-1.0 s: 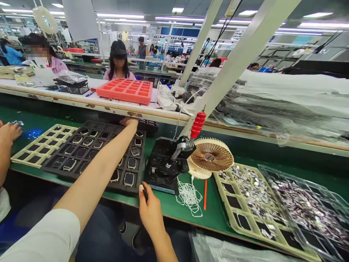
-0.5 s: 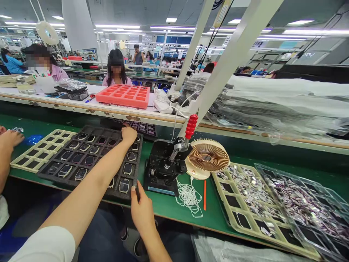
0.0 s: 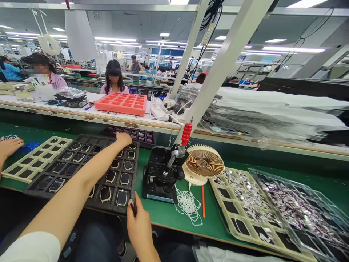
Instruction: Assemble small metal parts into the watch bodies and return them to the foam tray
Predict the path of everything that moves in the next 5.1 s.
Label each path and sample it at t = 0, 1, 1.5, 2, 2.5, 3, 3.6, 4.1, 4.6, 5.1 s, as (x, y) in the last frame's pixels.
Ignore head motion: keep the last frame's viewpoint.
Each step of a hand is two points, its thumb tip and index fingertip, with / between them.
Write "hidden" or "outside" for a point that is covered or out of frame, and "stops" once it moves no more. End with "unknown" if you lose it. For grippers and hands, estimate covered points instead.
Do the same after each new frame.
black foam compartment tray: (87, 169) (94, 173) (96, 175) (94, 172) (104, 170) stops
black tweezers: (133, 208) (130, 216) (140, 215) (145, 218) (150, 222) (186, 239) (168, 255) outside outside outside
silver watch body: (122, 197) (122, 197) (122, 197) (122, 197) (122, 197) (145, 203) (163, 226) (152, 225) stops
left hand: (132, 138)/(129, 135) (96, 140)/(95, 136) (53, 167)/(54, 165) (30, 179)/(43, 176) (78, 189)/(79, 184) (131, 201)/(127, 196) (144, 237)/(148, 210) (143, 233)/(148, 219) (145, 237)/(149, 223) (144, 237)/(151, 224)
right hand: (131, 202)/(133, 191) (128, 212)/(131, 198) (133, 206)/(137, 196) (126, 213)/(137, 193) (141, 210)/(139, 211) (198, 231)/(173, 227) (155, 245)/(156, 234) (147, 253)/(144, 240) (150, 254)/(147, 245) (150, 259)/(147, 249)

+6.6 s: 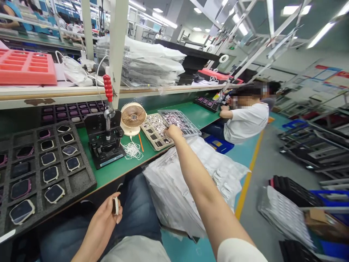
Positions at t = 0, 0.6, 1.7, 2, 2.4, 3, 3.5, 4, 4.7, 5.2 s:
black tweezers: (166, 127) (163, 129) (119, 189) (113, 193) (116, 192) (118, 194) (144, 186) (200, 194) (151, 195) (145, 193)
silver watch body: (116, 206) (118, 211) (93, 205) (95, 209) (99, 210) (101, 210) (131, 191) (137, 194) (134, 202) (124, 203)
white watch back cover: hidden hidden hidden hidden hidden hidden hidden hidden (140, 191) (131, 195)
left hand: (115, 199)/(119, 194) (118, 205)/(120, 199) (93, 206)/(91, 201) (98, 209)/(92, 207) (101, 211)/(98, 208) (105, 208)/(101, 207) (134, 195)/(129, 181) (141, 190)/(139, 186) (132, 200)/(135, 192) (121, 203)/(126, 193)
right hand: (165, 130)/(168, 129) (162, 132)/(165, 130) (108, 199)/(103, 196) (107, 202)/(111, 205) (110, 198)/(113, 206) (109, 201)/(111, 199) (138, 191)/(133, 189) (197, 194)/(196, 196) (140, 192)/(137, 194) (133, 203)/(132, 193)

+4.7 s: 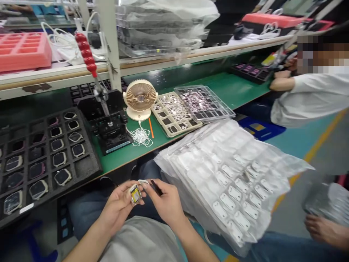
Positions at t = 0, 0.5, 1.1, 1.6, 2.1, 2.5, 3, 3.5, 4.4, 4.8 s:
black tweezers: (155, 188) (147, 186) hidden hidden (136, 198) (135, 188) (140, 161) (145, 134) (70, 8) hidden
silver watch body: (135, 194) (123, 194) (121, 192) (120, 190) (122, 193) (124, 191) (123, 196) (123, 162) hidden hidden
white watch back cover: (143, 182) (131, 187) (123, 190) (121, 188) (123, 191) (124, 189) (122, 194) (124, 161) hidden hidden
red-handled press lever: (86, 53) (86, 53) (86, 53) (86, 53) (86, 53) (86, 53) (86, 53) (86, 53) (87, 54) (113, 102)
left hand: (131, 191)/(137, 183) (118, 195)/(127, 183) (122, 201)/(118, 184) (119, 194)/(117, 180) (117, 193)/(115, 185) (123, 194)/(120, 181) (116, 194)/(124, 189) (119, 164)/(126, 158) (119, 144)/(116, 133) (118, 163)/(122, 154)
right hand: (142, 184)/(139, 185) (132, 195)/(132, 185) (128, 199)/(125, 193) (134, 195)/(122, 191) (127, 197)/(127, 199) (126, 190)/(133, 198) (123, 184)/(129, 198) (132, 129)/(129, 131) outside/(75, 45) (89, 94)/(83, 88)

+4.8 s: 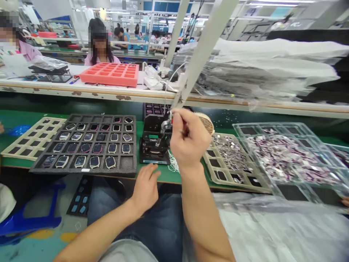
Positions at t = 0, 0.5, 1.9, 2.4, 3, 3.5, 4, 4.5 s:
black tweezers: hidden hidden (145, 208) (146, 201) (150, 198) (180, 180) (171, 204) (158, 215)
silver watch body: (110, 162) hidden (131, 184) (131, 184) (134, 186) (136, 191) (138, 191) (137, 193)
red-handled press lever: (183, 127) (172, 131) stops
left hand: (154, 177)/(161, 171) (114, 164)/(114, 159) (132, 189)/(130, 172) (131, 183)/(131, 172) (134, 184)/(133, 173) (140, 186)/(141, 180) (142, 187)/(142, 182) (142, 190)/(141, 182)

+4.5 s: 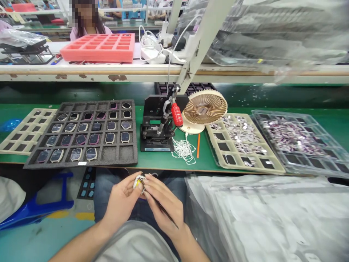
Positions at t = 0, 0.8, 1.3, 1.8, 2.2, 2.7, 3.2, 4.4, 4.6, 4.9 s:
black tweezers: (162, 208) (193, 189) (217, 166) hidden hidden hidden (184, 199) (174, 202) (176, 206) (188, 219)
silver watch body: (140, 183) (142, 184) (147, 189) (150, 196) (151, 196) (156, 192) (163, 196) (161, 200) (162, 202) (164, 206)
left hand: (144, 183)/(143, 173) (145, 183)/(145, 174) (150, 189)/(151, 182) (154, 200)/(153, 192) (157, 201)/(154, 193) (162, 196)/(158, 186) (160, 197)/(168, 195) (159, 200)/(166, 199) (159, 203)/(167, 203) (165, 210)/(166, 196)
right hand: (150, 196)/(145, 188) (182, 175)/(182, 167) (206, 155)/(199, 156) (254, 150)/(262, 150) (245, 151)/(249, 148) (256, 146)/(259, 145) (171, 198)/(171, 203) (167, 196)/(162, 194) (167, 198)/(162, 194) (185, 208)/(178, 202)

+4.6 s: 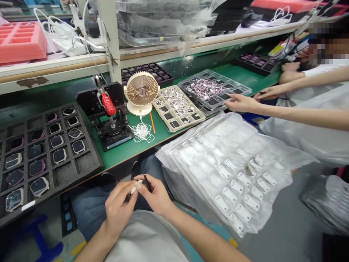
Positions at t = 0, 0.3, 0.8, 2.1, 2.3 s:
black tweezers: (147, 183) (159, 187) (230, 150) (167, 176) (167, 182)
silver watch body: (135, 187) (140, 189) (141, 193) (138, 189) (138, 180)
left hand: (134, 189)/(138, 186) (141, 192)/(138, 180) (144, 191)/(142, 187) (134, 182)/(138, 177) (131, 178)/(134, 169)
right hand: (137, 182)/(134, 181) (153, 180)/(149, 179) (225, 154)/(226, 154) (152, 179)/(150, 175) (149, 180)/(148, 176)

